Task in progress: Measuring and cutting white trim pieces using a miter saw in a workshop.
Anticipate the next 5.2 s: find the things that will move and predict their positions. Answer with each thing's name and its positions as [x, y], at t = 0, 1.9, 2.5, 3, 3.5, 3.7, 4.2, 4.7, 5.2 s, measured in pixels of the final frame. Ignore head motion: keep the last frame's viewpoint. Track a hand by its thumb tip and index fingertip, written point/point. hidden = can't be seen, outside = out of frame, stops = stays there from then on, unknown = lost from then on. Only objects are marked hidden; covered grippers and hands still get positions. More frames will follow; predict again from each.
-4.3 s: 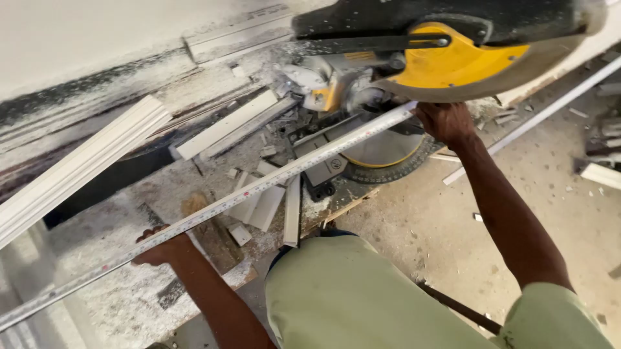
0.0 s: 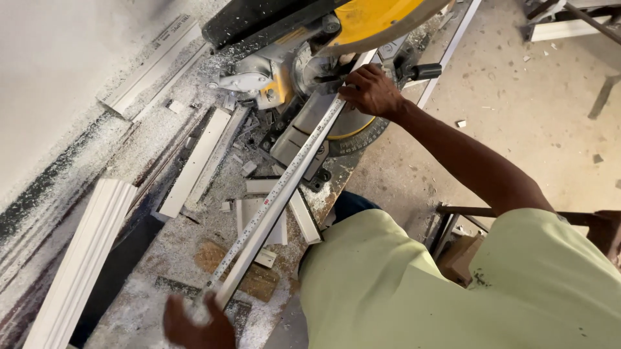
tape measure: [281, 186] hidden [487, 177] [549, 222] [601, 261] [620, 274] hidden hidden hidden
long white trim strip: [303, 170] [350, 7] [350, 7] [300, 27] [288, 12] [282, 17] [279, 64] [258, 101] [251, 111]
left hand: [231, 283]/[216, 277] [418, 195]/[409, 207] [458, 189]/[446, 185] [250, 162]/[225, 154] [215, 157]/[200, 156] [220, 140]/[205, 140] [221, 155]/[209, 147] [219, 162]/[208, 154] [219, 162]/[206, 156]
right hand: [344, 96]/[342, 91] [432, 186]/[422, 181] [475, 173]/[468, 174] unknown

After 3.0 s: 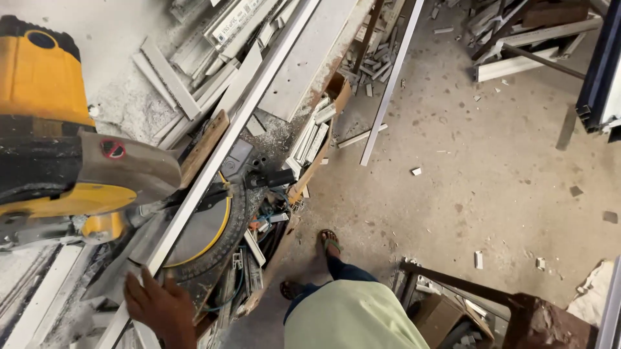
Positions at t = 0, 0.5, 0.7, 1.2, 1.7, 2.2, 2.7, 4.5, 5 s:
tape measure: [456, 310] [527, 345] outside hidden hidden hidden hidden hidden hidden
long white trim strip: [218, 155] [221, 135] [212, 143] [201, 185] [187, 215] [181, 224] [213, 171] [175, 181] [161, 199]
left hand: [171, 275]/[147, 271] [152, 266]/[140, 265] [153, 253]/[140, 253] [147, 270]/[136, 264] [142, 278]/[132, 272] [143, 278]/[131, 274] [182, 246]/[168, 246] [164, 140]/[167, 151] [144, 163]/[148, 174]

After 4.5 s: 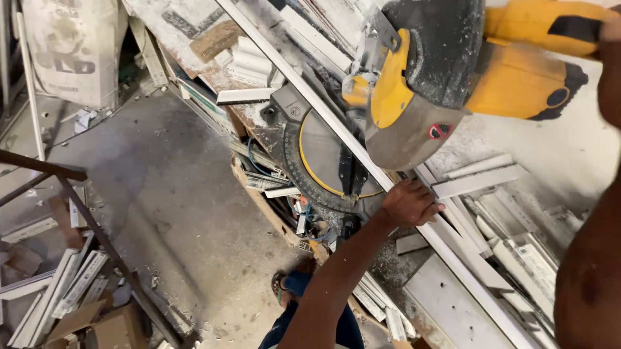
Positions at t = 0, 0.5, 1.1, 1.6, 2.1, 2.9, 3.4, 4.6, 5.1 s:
long white trim strip: [382, 178] [368, 163] [403, 208] [405, 212] [405, 210] [414, 217] [438, 232] outside outside
yellow and black miter saw head: hidden hidden [423, 84] [423, 97] [417, 94] [450, 32] [415, 35] stops
left hand: [441, 207]/[426, 202] [421, 184]/[406, 179] [419, 181]/[412, 171] [419, 180]/[423, 162] [415, 179]/[419, 160] [419, 175]/[408, 178] [411, 166]/[402, 166] unknown

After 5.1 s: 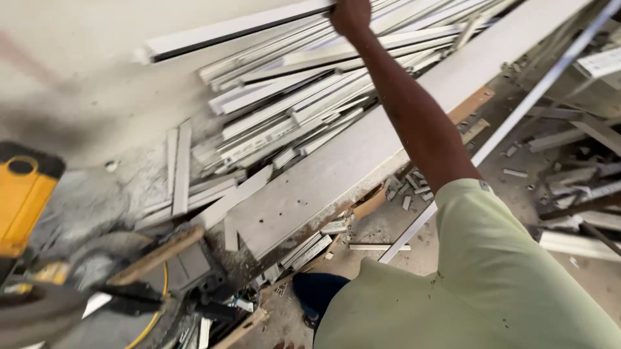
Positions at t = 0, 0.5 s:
right hand: [324, 11]/[338, 6] [311, 103]/[314, 109]

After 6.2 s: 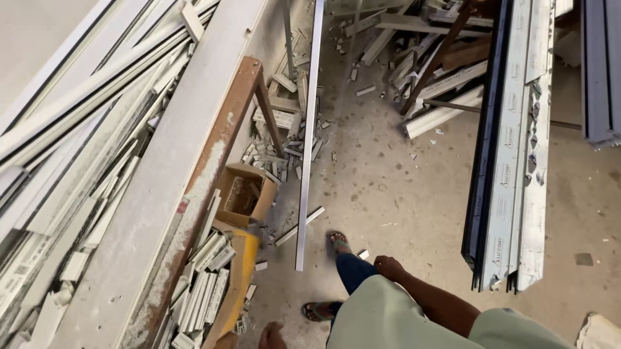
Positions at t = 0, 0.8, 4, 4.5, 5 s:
long white trim strip: hidden hidden outside [255, 23] [264, 33]
left hand: [279, 328]/[281, 335] [260, 152]/[250, 157] unknown
right hand: [375, 267]/[377, 268] [369, 181]/[371, 187] outside outside outside

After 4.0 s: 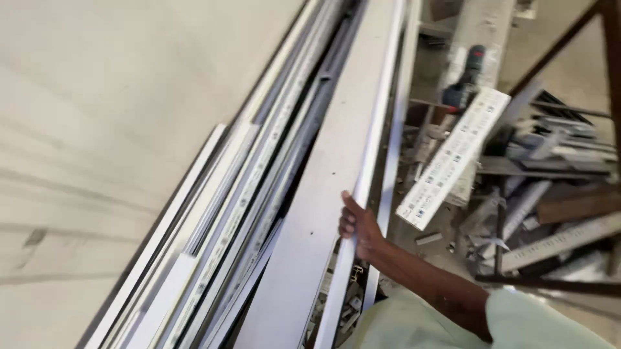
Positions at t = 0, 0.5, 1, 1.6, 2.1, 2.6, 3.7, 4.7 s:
long white trim strip: [361, 194] outside outside outside outside outside outside outside
right hand: [348, 190]/[350, 204] [330, 276]/[335, 298] outside [368, 301]/[370, 302] outside outside outside outside

